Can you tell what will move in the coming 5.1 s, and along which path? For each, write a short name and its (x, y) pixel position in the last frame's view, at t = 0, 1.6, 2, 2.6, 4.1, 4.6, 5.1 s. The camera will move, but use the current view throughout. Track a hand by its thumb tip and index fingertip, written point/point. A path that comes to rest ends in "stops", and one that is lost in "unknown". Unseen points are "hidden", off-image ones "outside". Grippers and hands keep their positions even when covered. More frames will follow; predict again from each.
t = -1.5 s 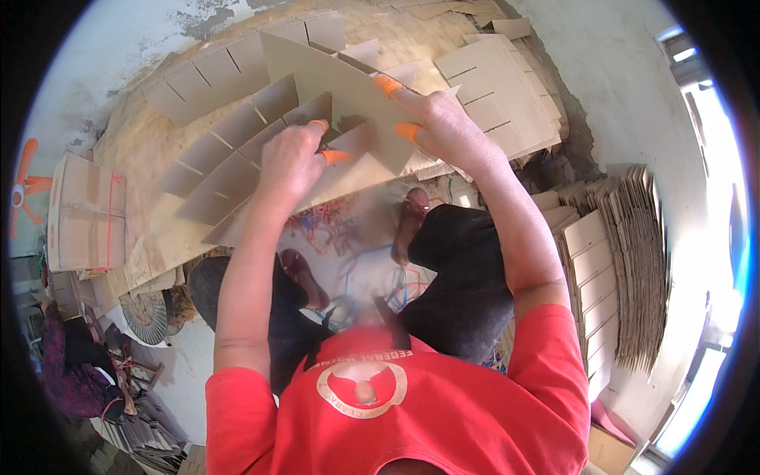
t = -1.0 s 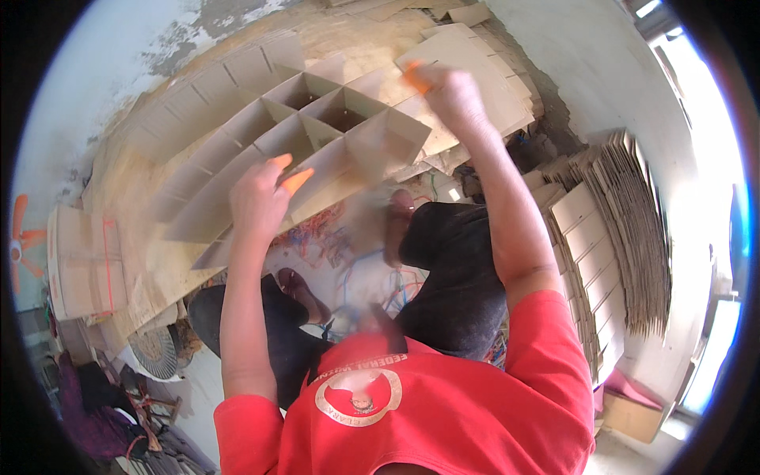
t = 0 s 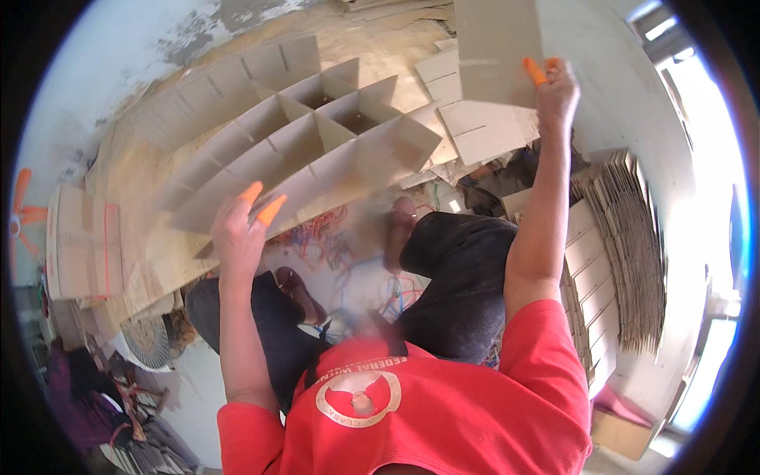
short slotted cardboard sheet: (496, 45) (290, 159) (293, 153) stops
short slotted cardboard sheet: (484, 122) (484, 122) (468, 101) (452, 38) (236, 188) (257, 183) (257, 183)
short slotted cardboard sheet: hidden hidden hidden (460, 123) (460, 123) (470, 103) (468, 102)
left hand: (278, 202)/(260, 186) (279, 192)/(270, 181) (258, 208)/(239, 189) (258, 219)/(239, 201) (263, 206)/(261, 200) (260, 224)/(238, 198) (246, 224)/(225, 204)
right hand: (536, 70)/(541, 68) (358, 139)/(344, 123) (491, 133)/(513, 114) (495, 38)/(509, 9) (291, 195)/(277, 179) (478, 100)/(495, 79) (503, 129)/(512, 129)

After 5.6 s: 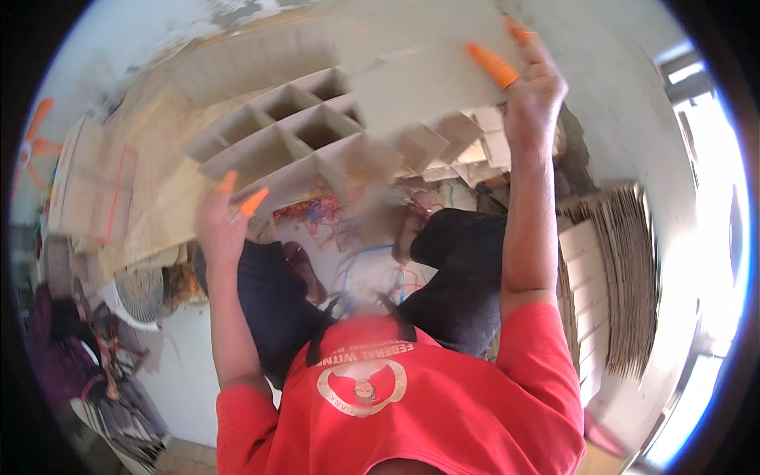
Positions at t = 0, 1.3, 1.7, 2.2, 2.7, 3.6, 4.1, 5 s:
cardboard divider grid: (315, 133) (327, 125) (319, 135) (345, 145) (538, 212) (585, 295) stops
short slotted cardboard sheet: (422, 65) (230, 168) (220, 169) hidden hidden hidden hidden hidden
short slotted cardboard sheet: hidden (505, 110) (505, 110) (505, 110) (505, 110) (505, 110) (493, 115) (512, 95)
left hand: (257, 195)/(234, 174) (262, 183)/(261, 175) (264, 184)/(243, 149) (266, 149)/(258, 134) (383, 176)/(380, 118) (332, 200)/(333, 171) (309, 190)/(306, 168) (332, 159)/(331, 145)
right hand: (485, 49)/(502, 25) (287, 171)/(274, 155) (295, 108)/(303, 93) (313, 155)/(315, 136) (536, 233)/(551, 203) (550, 192)/(565, 181) (518, 139)/(541, 129) (534, 120)/(535, 126)

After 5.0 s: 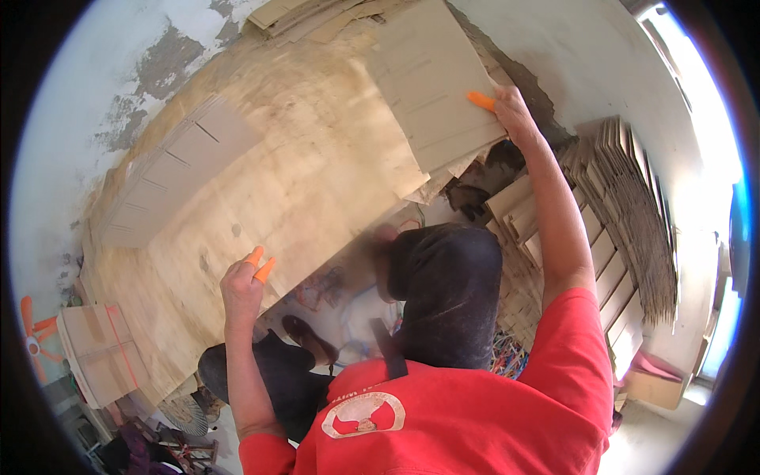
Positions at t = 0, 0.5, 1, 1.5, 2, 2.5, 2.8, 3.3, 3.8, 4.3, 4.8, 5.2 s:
short slotted cardboard sheet: (433, 85) (433, 31) (253, 72) (240, 97) (238, 105) (232, 119) (242, 110) (243, 114) (237, 115) (229, 111) stops
long slotted cardboard strip: (178, 170) (178, 170) (171, 177) (174, 201) (182, 203) (188, 220) (204, 236) (218, 237) (228, 242) (257, 245) (263, 246) (278, 245)
long slotted cardboard strip: hidden hidden hidden hidden (124, 222) (124, 222) (124, 222) (124, 222) (124, 222) (158, 195) (162, 218) (159, 217)
left hand: (269, 264)/(260, 253) (190, 180)/(170, 164) (180, 142)/(178, 131) (184, 151)/(186, 145) (198, 165)/(200, 161) (214, 173)/(221, 171) (227, 178)/(231, 174) (248, 181)/(250, 180) (268, 197)/(266, 188) (185, 147)/(176, 133) (200, 148)/(199, 146) (209, 148)/(210, 148)
right hand: (473, 101)/(477, 107) (488, 79)/(483, 62) (301, 119)/(312, 58) (288, 137)/(295, 74) (286, 142)/(286, 80) (285, 153)/(271, 95) (291, 155)/(279, 101) (298, 162)/(277, 120) (309, 158)/(272, 116) (306, 160)/(274, 109) (303, 158)/(271, 117) (317, 158)/(275, 117)

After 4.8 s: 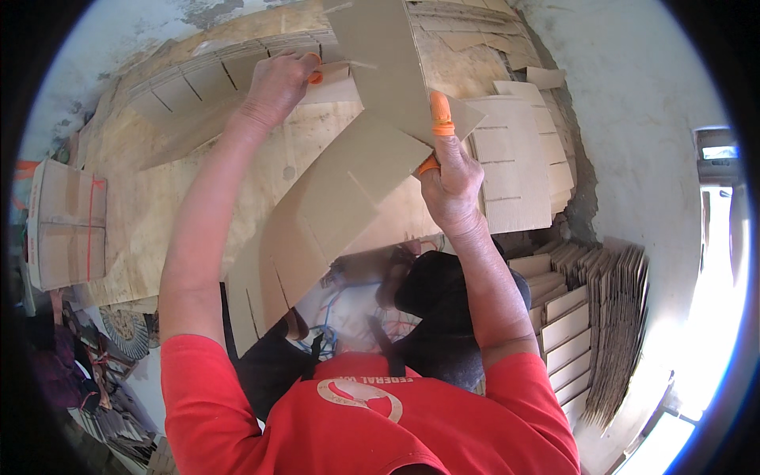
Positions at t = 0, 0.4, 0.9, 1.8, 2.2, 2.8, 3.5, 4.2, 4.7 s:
short slotted cardboard sheet: (382, 65) (390, 63) (393, 66) (369, 46) (366, 45) (376, 63) (416, 107) (409, 145) (413, 170)
long slotted cardboard strip: (332, 208) (350, 215) (352, 217) (348, 242) (346, 245) (345, 242) (387, 259) (353, 253) (347, 237)
long slotted cardboard strip: (243, 119) (256, 117) (261, 120) (310, 171) (307, 175) (309, 186) (311, 199) (275, 211) (313, 197)
long slotted cardboard strip: (220, 85) (220, 85) (220, 85) (228, 86) (227, 85) (253, 95) (256, 130) (247, 173) (291, 164)
left hand: (306, 71)/(308, 69) (324, 78)/(327, 79) (325, 85)/(333, 82) (287, 57)/(285, 40) (282, 52)/(287, 42) (307, 49)/(316, 47) (315, 114)/(306, 73) (279, 319)/(306, 297) (251, 251)/(250, 221)
right hand: (423, 149)/(434, 98) (434, 157)/(439, 102) (428, 166)/(436, 108) (433, 174)/(430, 117) (433, 173)/(430, 119) (431, 182)/(424, 126) (457, 168)/(446, 129) (450, 172)/(436, 155) (519, 185)/(555, 169)

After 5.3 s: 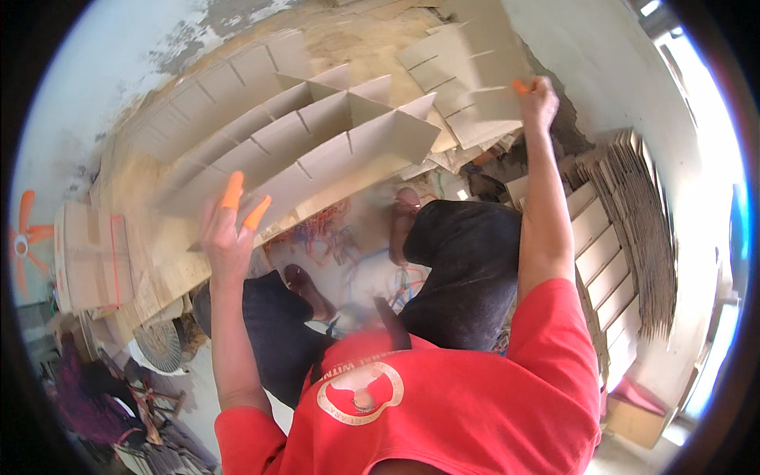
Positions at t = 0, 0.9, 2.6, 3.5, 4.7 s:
long slotted cardboard strip: (318, 172) (281, 196) (298, 185) (298, 185) (274, 205)
long slotted cardboard strip: (279, 145) (279, 145) (270, 160) (259, 164) (259, 164)
short slotted cardboard sheet: (493, 59) (331, 92) (302, 129) (308, 131) hidden
short slotted cardboard sheet: (449, 89) (449, 89) (449, 89) (471, 78) (256, 127)
left hand: (260, 207)/(239, 178) (293, 177)/(284, 167) (259, 149)/(252, 128) (235, 197)/(221, 181) (273, 194)/(269, 184)
right hand: (515, 82)/(531, 88) (391, 72)/(374, 29) (357, 124)/(347, 102) (512, 93)/(513, 95) (317, 120)/(300, 72)

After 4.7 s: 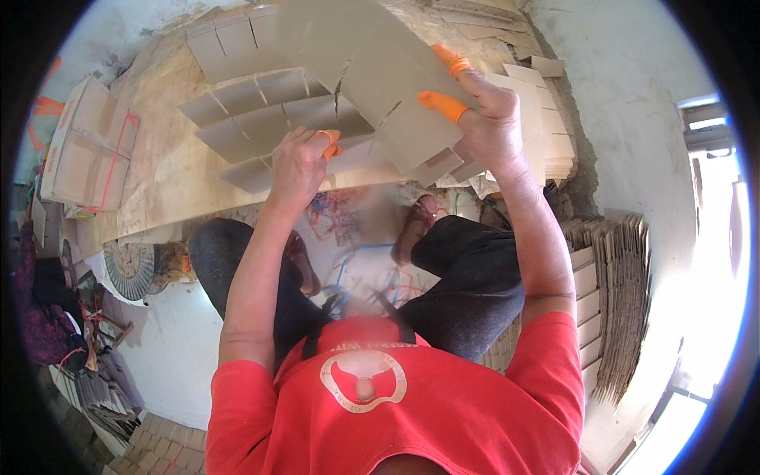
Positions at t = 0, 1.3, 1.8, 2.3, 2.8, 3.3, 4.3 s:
long slotted cardboard strip: (332, 160) (341, 154) (348, 152) (349, 156) (368, 147) (368, 147) (341, 151)
long slotted cardboard strip: (291, 122) (286, 117) (291, 114) (289, 116) (312, 113) stops
long slotted cardboard strip: (273, 90) (273, 88) (277, 87) (277, 89) (291, 87) stops
short slotted cardboard sheet: hidden (380, 80) (407, 106) (409, 105) (415, 107) (415, 107) hidden
short slotted cardboard sheet: (368, 77) (363, 113) (357, 112) (352, 117) (365, 133) (355, 117) (355, 117)
short slotted cardboard sheet: (522, 131) (522, 131) (522, 131) (522, 131) (522, 131) (516, 134) (434, 63)
left hand: (333, 149)/(335, 138) (333, 143)/(337, 134) (334, 140)/(335, 131) (338, 149)/(336, 141) (357, 162)/(374, 103) (358, 145)/(355, 83) (294, 154)/(290, 141)
right hand: (429, 100)/(435, 53) (393, 130)/(378, 111) (388, 160)/(398, 156) (386, 160)/(387, 150) (417, 214)/(414, 209) (534, 158)/(557, 158) (500, 79)/(517, 43)

